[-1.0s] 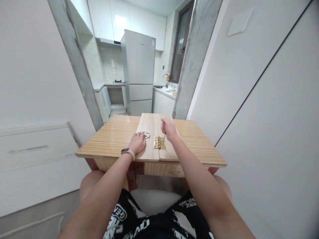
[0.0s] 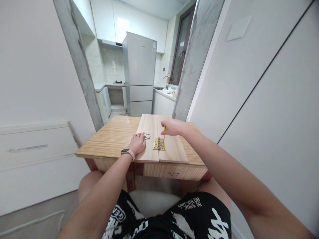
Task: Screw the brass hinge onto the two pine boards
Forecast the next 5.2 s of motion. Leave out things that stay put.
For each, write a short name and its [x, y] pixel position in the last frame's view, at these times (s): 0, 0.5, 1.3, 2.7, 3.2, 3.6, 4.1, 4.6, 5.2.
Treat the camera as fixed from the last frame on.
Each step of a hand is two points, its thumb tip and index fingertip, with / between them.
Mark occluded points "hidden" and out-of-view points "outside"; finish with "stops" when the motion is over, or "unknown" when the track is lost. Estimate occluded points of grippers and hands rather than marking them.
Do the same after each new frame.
right hand: [162, 134]/[164, 130] [167, 134]/[165, 132] [157, 131]/[160, 132] [166, 129]/[170, 130] [163, 128]/[168, 130] [163, 127]/[168, 130] [160, 129]/[167, 130] [163, 133]/[166, 133] [158, 133]/[166, 133]

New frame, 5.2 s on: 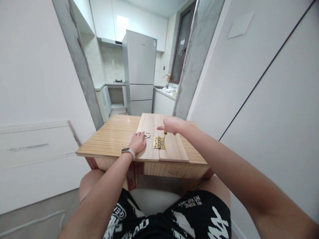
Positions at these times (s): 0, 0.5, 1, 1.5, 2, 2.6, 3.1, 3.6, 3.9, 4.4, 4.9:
right hand: [158, 132]/[167, 132] [160, 132]/[164, 130] [161, 133]/[166, 130] [161, 132]/[166, 130] [163, 132]/[167, 130] [161, 132]/[164, 130] [164, 132]/[165, 129] [166, 133]/[166, 129] [165, 129]/[166, 128] [166, 133]/[166, 128] unknown

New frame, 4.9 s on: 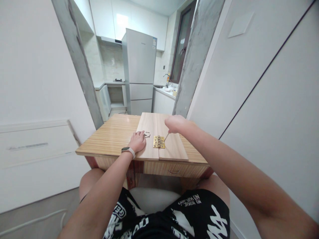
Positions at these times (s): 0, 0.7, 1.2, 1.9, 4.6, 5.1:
yellow and black screwdriver: [169, 131] [171, 130] [167, 126] [156, 128] [158, 134] [158, 131]
left hand: [144, 138]/[144, 131] [145, 138]/[144, 131] [146, 139]/[145, 131] [146, 139]/[144, 131] [146, 139]/[144, 131] [150, 135]/[149, 130]

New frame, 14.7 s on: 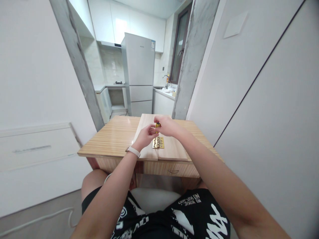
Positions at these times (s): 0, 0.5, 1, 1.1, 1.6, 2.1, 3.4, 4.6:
yellow and black screwdriver: [158, 129] [157, 130] [157, 130] [156, 131] [157, 129] [157, 130] [159, 128] [173, 141]
small dark screw: [155, 145] [155, 144] [155, 145] [155, 144] [155, 144] [155, 144] [155, 141] [149, 137]
left hand: [160, 135]/[158, 129] [160, 135]/[158, 128] [159, 134]/[157, 130] [160, 134]/[156, 131] [159, 134]/[158, 129] [160, 135]/[157, 130] [155, 145]/[158, 142] [152, 139]/[152, 135]
right hand: [156, 129]/[155, 125] [156, 125]/[156, 126] [154, 126]/[156, 122] [155, 124]/[157, 124] [158, 128]/[154, 125] [156, 125]/[156, 126] [161, 127]/[157, 123] [175, 140]/[179, 142]

